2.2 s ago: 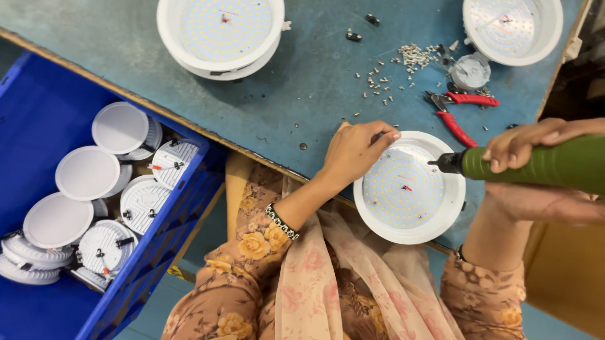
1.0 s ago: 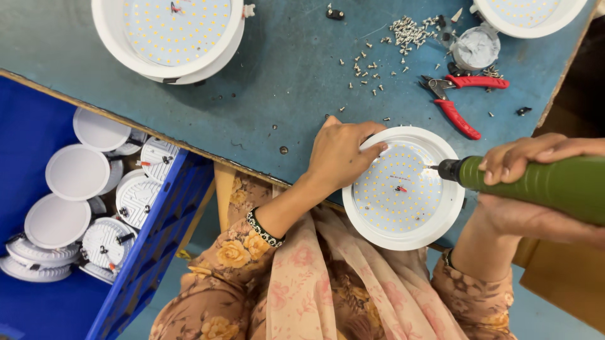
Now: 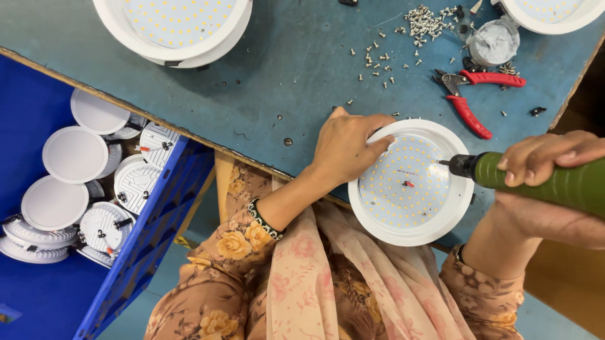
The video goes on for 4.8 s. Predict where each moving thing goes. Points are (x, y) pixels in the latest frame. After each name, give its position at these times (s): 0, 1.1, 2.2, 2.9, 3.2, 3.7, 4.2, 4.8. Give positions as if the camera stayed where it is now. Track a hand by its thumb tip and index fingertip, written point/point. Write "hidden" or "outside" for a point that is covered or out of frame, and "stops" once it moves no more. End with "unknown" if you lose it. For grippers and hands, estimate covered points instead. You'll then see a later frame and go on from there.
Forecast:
green electric screwdriver: (548, 179) (551, 169) (546, 174) (538, 182) (537, 183) (535, 181) (537, 179) (530, 180)
right hand: outside/(559, 167) outside/(559, 157) outside/(548, 162) outside/(560, 170) outside/(556, 172) outside/(554, 166) outside/(552, 165) (582, 240)/(540, 173)

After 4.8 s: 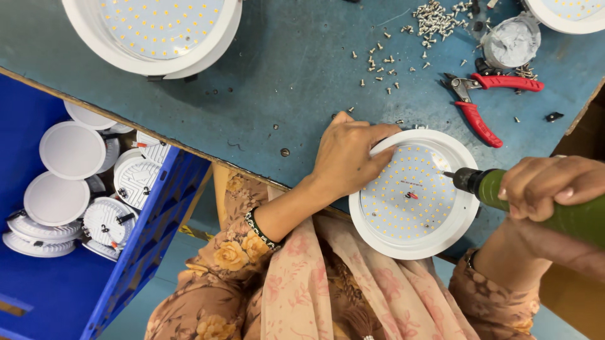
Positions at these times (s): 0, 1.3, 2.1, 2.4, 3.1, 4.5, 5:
green electric screwdriver: (553, 204) (582, 244) (568, 230) (564, 249) (549, 293) (593, 235) outside
round white LED light housing: (414, 194) (425, 170) (425, 167) (427, 165) (428, 169) (443, 163) outside
left hand: (395, 150)/(401, 135) (403, 132)/(400, 108) (401, 130)/(405, 106) (400, 132)/(409, 110) (397, 132)/(401, 106) (403, 129)/(395, 106) outside
right hand: outside/(565, 197) outside outside/(586, 230) outside/(572, 249) outside/(535, 286) outside/(587, 244) outside

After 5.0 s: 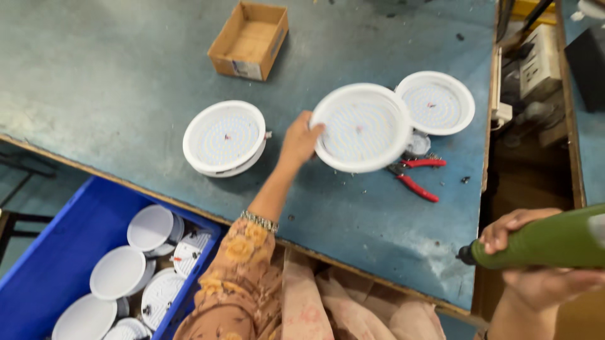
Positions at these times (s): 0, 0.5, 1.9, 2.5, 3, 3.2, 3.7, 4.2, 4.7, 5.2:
green electric screwdriver: (548, 241) (571, 256) (533, 149) stops
round white LED light housing: (360, 127) (357, 21) hidden hidden hidden hidden hidden hidden hidden hidden
round white LED light housing: (434, 103) (434, 103) (367, 215) (362, 221) (362, 223) (361, 223) (358, 224) (357, 227) (359, 228) (366, 225)
left hand: (322, 125)/(317, 121) (359, 46)/(343, 42) (336, 197)/(332, 181) (368, 245)/(381, 216) (353, 251)/(382, 223) (349, 251)/(381, 224) (344, 249)/(378, 226) (343, 251)/(377, 229) (342, 251)/(380, 228) (360, 243)/(389, 218)
right hand: outside/(516, 235) outside/(515, 238) (428, 201)/(432, 189) (406, 229)/(400, 215) (405, 228)/(398, 213) (405, 230)/(397, 213) (403, 230)/(394, 214) (403, 231)/(394, 216) (406, 233)/(398, 216) (452, 210)/(453, 193)

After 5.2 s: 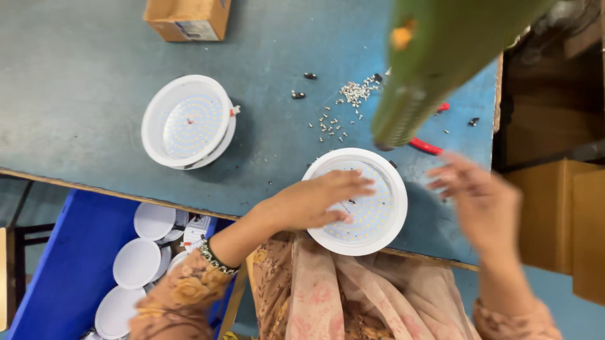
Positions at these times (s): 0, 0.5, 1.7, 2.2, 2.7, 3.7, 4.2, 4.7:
green electric screwdriver: (444, 47) (516, 55) (517, 196) (505, 187) (493, 188) (486, 210) (513, 200) (530, 205)
round white LED light housing: (354, 201) (350, 193) (350, 193) (350, 193) (350, 193) (354, 197) (344, 196) (344, 196)
left hand: (349, 223)/(374, 191) (318, 132)/(319, 131) (375, 204)/(373, 180) (381, 196)/(384, 165) (376, 192)/(385, 166) (358, 224)/(365, 199) (324, 140)/(321, 134) (329, 123)/(324, 121)
right hand: (441, 170)/(441, 149) (572, 60)/(524, 15) outside/(523, 178) (603, 242)/(488, 173) (570, 239)/(468, 167) (543, 234)/(471, 194) (594, 263)/(526, 183) outside/(539, 184)

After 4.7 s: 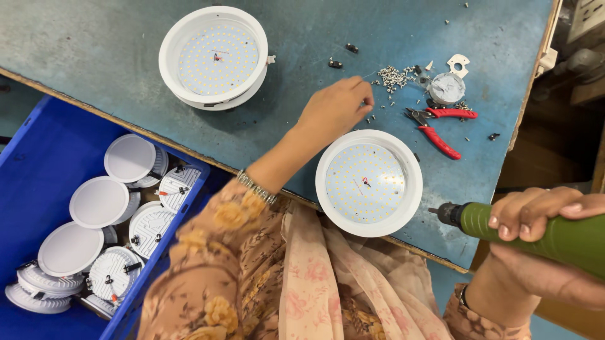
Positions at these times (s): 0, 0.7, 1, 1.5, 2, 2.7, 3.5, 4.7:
green electric screwdriver: (548, 233) (514, 220) (508, 217) (457, 165) (438, 151) (420, 151) (404, 141) (568, 176)
small silver screw: hidden (371, 195) (368, 197) (340, 176) hidden hidden hidden hidden
left hand: (368, 109)/(364, 105) (364, 195)/(367, 170) (364, 197)/(370, 171) (341, 175)/(348, 142) (336, 170)/(345, 142) (339, 165)/(337, 146) (343, 158)/(336, 147) (359, 108)/(353, 102)
right hand: outside/(565, 217) outside/(546, 207) outside/(533, 207) (507, 212)/(421, 154) (473, 193)/(400, 141) (454, 189)/(387, 139) (430, 183)/(365, 141) outside/(541, 168)

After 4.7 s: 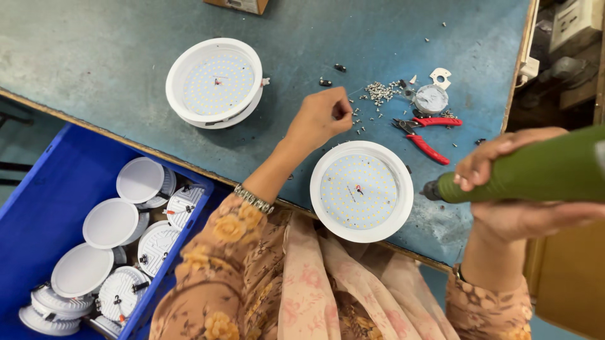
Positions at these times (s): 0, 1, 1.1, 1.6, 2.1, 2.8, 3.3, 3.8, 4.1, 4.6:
green electric screwdriver: (534, 170) (527, 165) (523, 166) (487, 132) (465, 115) (441, 103) (437, 115) (438, 110) (423, 116) (551, 168)
round white LED light housing: (361, 191) (361, 191) (361, 191) (361, 191) (361, 191) (360, 195) (361, 199) (362, 197) (363, 196) (390, 173)
left hand: (348, 119)/(342, 114) (379, 190)/(389, 158) (380, 190)/(387, 156) (374, 166)/(385, 127) (366, 156)/(379, 125) (362, 162)/(354, 151) (362, 164)/(352, 156) (361, 164)/(352, 157) (361, 162)/(354, 154) (347, 111)/(346, 107)
right hand: outside/(511, 165) (585, 220)/(474, 158) (588, 222)/(474, 160) (517, 175)/(442, 125) (488, 156)/(427, 119) (469, 137)/(406, 113) (461, 152)/(399, 122) (465, 149)/(401, 120) (461, 149)/(395, 122) outside/(525, 160)

